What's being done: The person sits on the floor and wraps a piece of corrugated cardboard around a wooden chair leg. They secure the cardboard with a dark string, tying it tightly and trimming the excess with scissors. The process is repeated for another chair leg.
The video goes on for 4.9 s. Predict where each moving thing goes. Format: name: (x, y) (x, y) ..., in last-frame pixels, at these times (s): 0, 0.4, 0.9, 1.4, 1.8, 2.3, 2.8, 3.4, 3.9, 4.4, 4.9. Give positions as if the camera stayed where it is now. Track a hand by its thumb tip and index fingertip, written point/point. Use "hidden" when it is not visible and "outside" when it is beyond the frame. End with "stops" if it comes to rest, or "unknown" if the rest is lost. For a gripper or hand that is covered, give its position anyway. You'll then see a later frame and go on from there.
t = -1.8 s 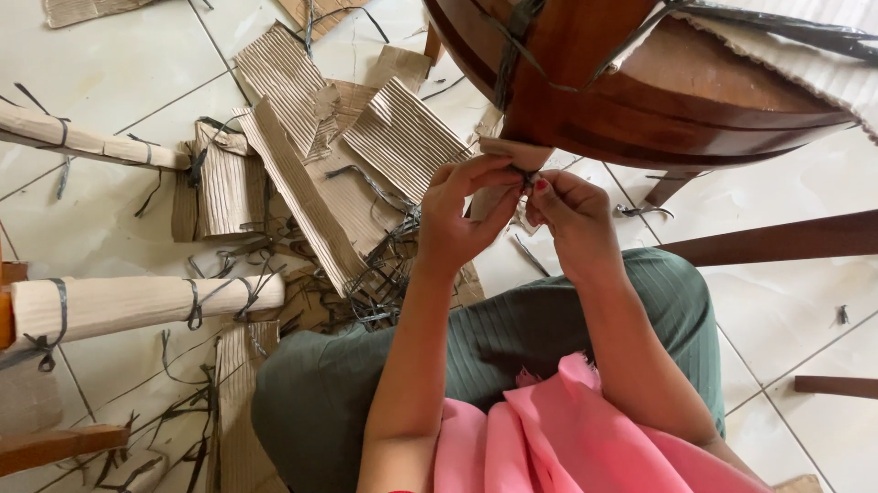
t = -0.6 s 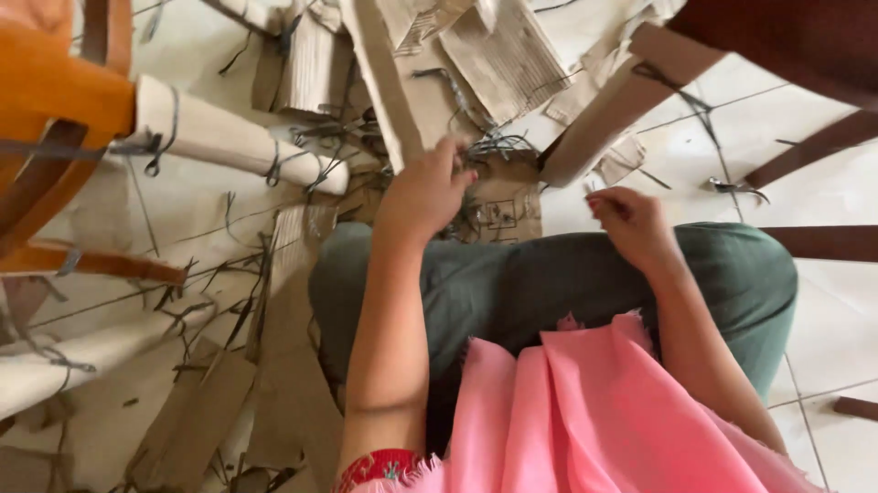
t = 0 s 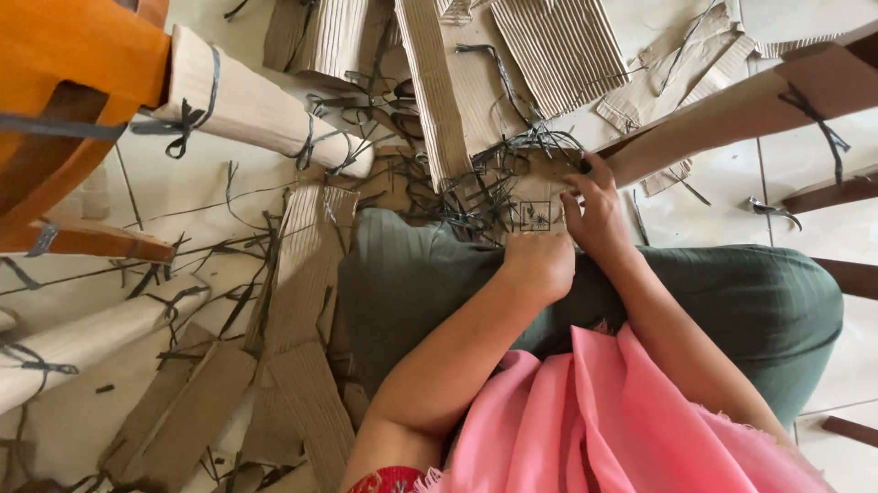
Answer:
dark plastic string: (556, 148) (562, 158) (643, 198) (686, 148) (747, 148) (828, 126) (749, 164) (687, 149) (664, 171) (696, 177) (703, 163)
left hand: (566, 263)/(559, 255) (564, 254)/(555, 249) (631, 170)/(641, 141) (612, 147)/(621, 142) (617, 157)/(622, 148) (611, 150)/(619, 143) (633, 81)/(651, 63) (601, 105)/(611, 86) (653, 170)/(657, 163) (677, 183)/(697, 182) (688, 163)/(701, 166)
right hand: (568, 195)/(568, 179) (579, 172)/(574, 160) (659, 224)/(660, 206) (732, 201)/(727, 200) (817, 190)/(810, 184) (845, 173)/(847, 162) (750, 149)/(762, 171) (699, 164)/(696, 161) (654, 189)/(647, 188) (683, 184)/(687, 185) (699, 174)/(705, 173)

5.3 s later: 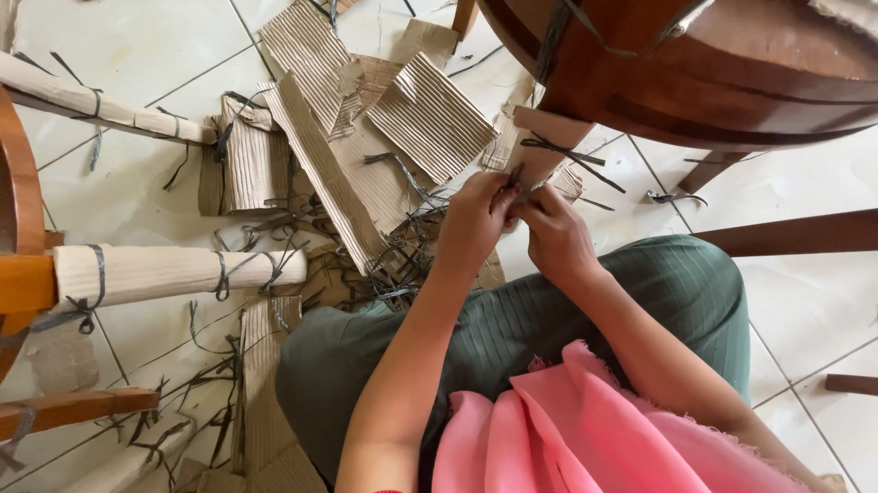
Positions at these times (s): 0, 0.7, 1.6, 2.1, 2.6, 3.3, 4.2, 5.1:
dark plastic string: (514, 183) (509, 205) (509, 207) (513, 190) (505, 191) (511, 178) (507, 174) (525, 179)
left hand: (516, 189)/(511, 182) (504, 210)/(498, 182) (499, 174)/(488, 174) (525, 205)/(523, 198) (464, 160)/(477, 158) (447, 146)/(461, 147) (511, 175)/(510, 174) (524, 185)/(517, 180)
right hand: (528, 207)/(513, 210) (525, 218)/(517, 225) (527, 214)/(519, 221) (533, 209)/(524, 218) (544, 206)/(540, 212) (543, 187)/(539, 197) (537, 191)/(536, 203) (545, 197)/(542, 209)

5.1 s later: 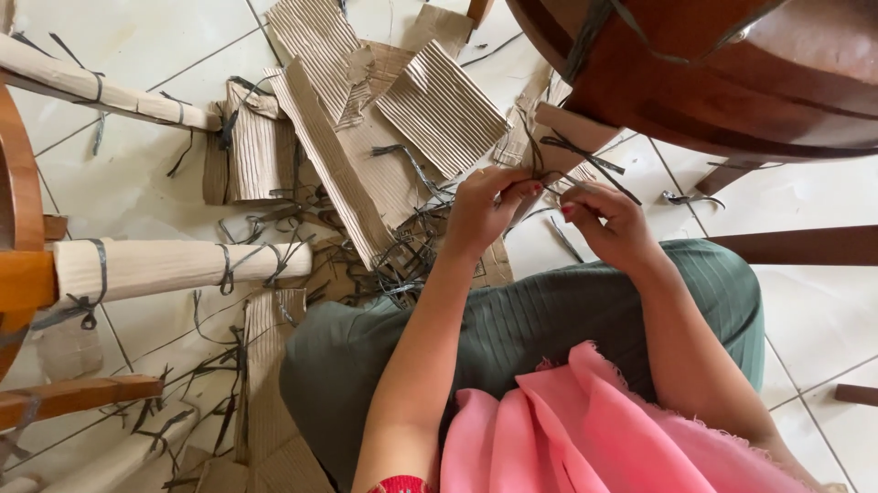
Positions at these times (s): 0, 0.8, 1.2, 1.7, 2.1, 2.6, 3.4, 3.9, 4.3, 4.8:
dark plastic string: (543, 179) (534, 188) (530, 191) (528, 194) (523, 175) (538, 177) (535, 186) stops
left hand: (542, 186)/(535, 180) (533, 200)/(533, 197) (538, 204)/(535, 200) (536, 198)/(529, 202) (531, 192)/(524, 205) (533, 186)/(526, 189) (530, 203)/(531, 173) (534, 200)/(521, 160) (533, 197)/(515, 160) (503, 177)/(478, 164)
right hand: (564, 199)/(560, 211) (525, 203)/(528, 199) (521, 204)/(525, 195) (525, 206)/(526, 203) (530, 200)/(521, 189) (542, 194)/(533, 193) (540, 191)/(537, 194) (539, 193)/(538, 194) (535, 193)/(535, 193) (570, 178)/(570, 187)

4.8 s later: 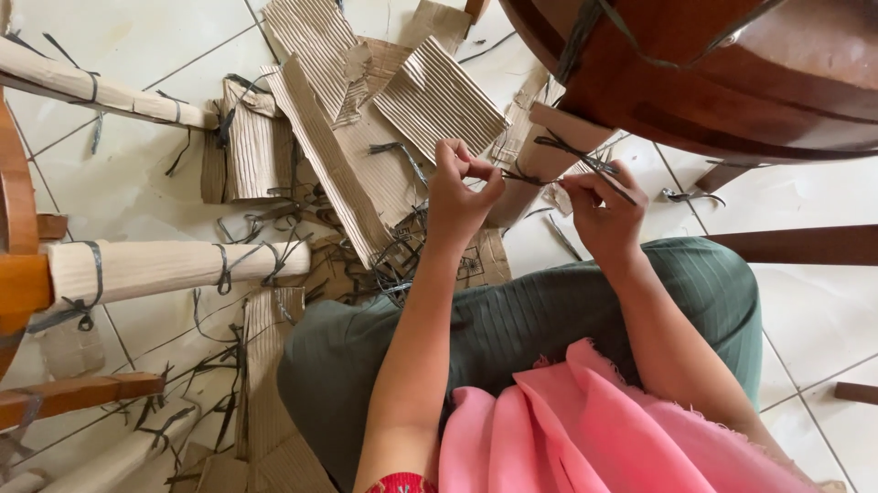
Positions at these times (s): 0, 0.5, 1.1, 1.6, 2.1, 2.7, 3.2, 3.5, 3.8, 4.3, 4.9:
dark plastic string: hidden hidden (461, 220) (463, 213) (476, 225) (497, 243) (470, 204) (507, 213) (499, 202) stops
left hand: (499, 174)/(474, 161) (495, 304)/(486, 281) (508, 315)/(492, 293) (511, 294)/(497, 280) (496, 233)/(493, 239) (449, 198)/(458, 195) (405, 192)/(424, 180) (502, 214)/(514, 219) (526, 222)/(529, 221) (532, 231)/(529, 224) (526, 226)/(524, 223)
right hand: (566, 174)/(567, 183) (548, 269)/(550, 256) (479, 246)/(475, 234) (472, 221)/(474, 222) (513, 242)/(511, 249) (564, 288)/(564, 302) (577, 224)/(566, 232) (538, 249)/(538, 245) (543, 271)/(540, 273) (541, 238)/(536, 222) (513, 256)/(508, 259)

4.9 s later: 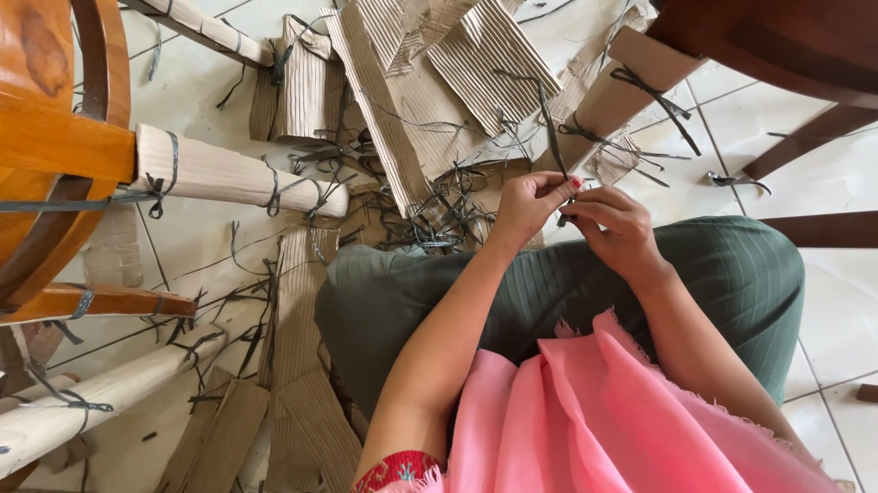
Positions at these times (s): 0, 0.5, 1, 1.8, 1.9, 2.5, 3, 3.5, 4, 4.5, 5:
dark plastic string: (557, 151) (597, 155) (609, 163) (591, 178) (590, 178) (587, 178) (586, 175) (589, 181) (587, 182) (582, 182) (579, 182)
left hand: (580, 183)/(577, 181) (560, 197)/(556, 202) (576, 184)/(576, 179) (577, 191)/(574, 190) (576, 191)/(574, 190) (580, 197)/(578, 193) (585, 203)/(591, 197) (582, 195)/(584, 190) (574, 196)/(575, 186) (565, 194)/(576, 191) (576, 183)/(573, 181)
right hand: (567, 208)/(562, 210) (567, 199)/(563, 200) (583, 184)/(584, 183) (584, 189)/(582, 193) (583, 189)/(584, 193) (589, 185)/(585, 192) (596, 182)/(590, 198) (596, 187)/(592, 193) (583, 189)/(579, 190) (572, 192)/(569, 196) (576, 199)/(572, 194)

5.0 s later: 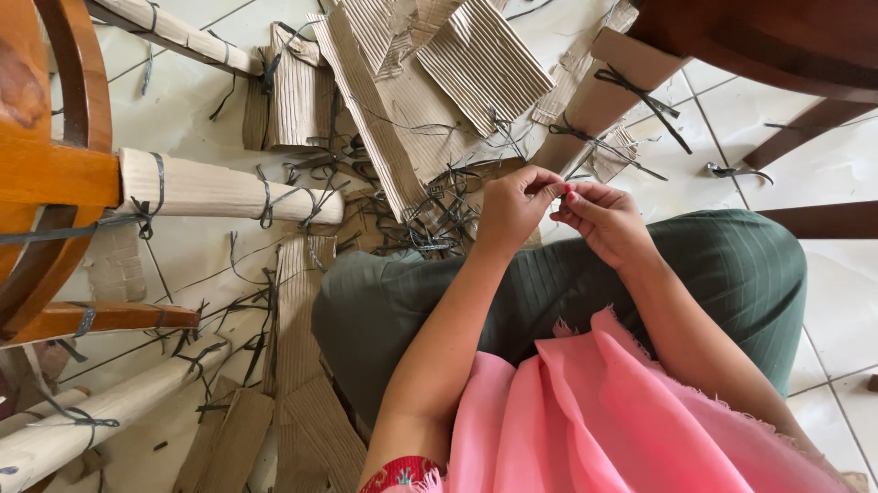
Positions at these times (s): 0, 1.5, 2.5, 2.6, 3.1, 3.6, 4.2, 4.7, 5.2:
dark plastic string: (571, 179) (573, 172) (570, 183) (576, 181) (587, 185) (566, 189) (575, 197) (560, 210) (567, 202)
left hand: (567, 181)/(565, 179) (561, 182)/(558, 185) (569, 193)/(543, 179) (573, 198)/(546, 185) (578, 181)/(581, 175) (571, 184)/(562, 170) (529, 165)/(534, 171) (453, 136)/(467, 145) (493, 144)/(505, 149)
right hand: (569, 196)/(565, 192) (569, 187)/(567, 191) (593, 168)/(584, 173) (597, 170)/(588, 174) (568, 219)/(565, 230) (595, 217)/(569, 202) (634, 185)/(629, 188) (641, 181)/(633, 186) (618, 217)/(610, 217)

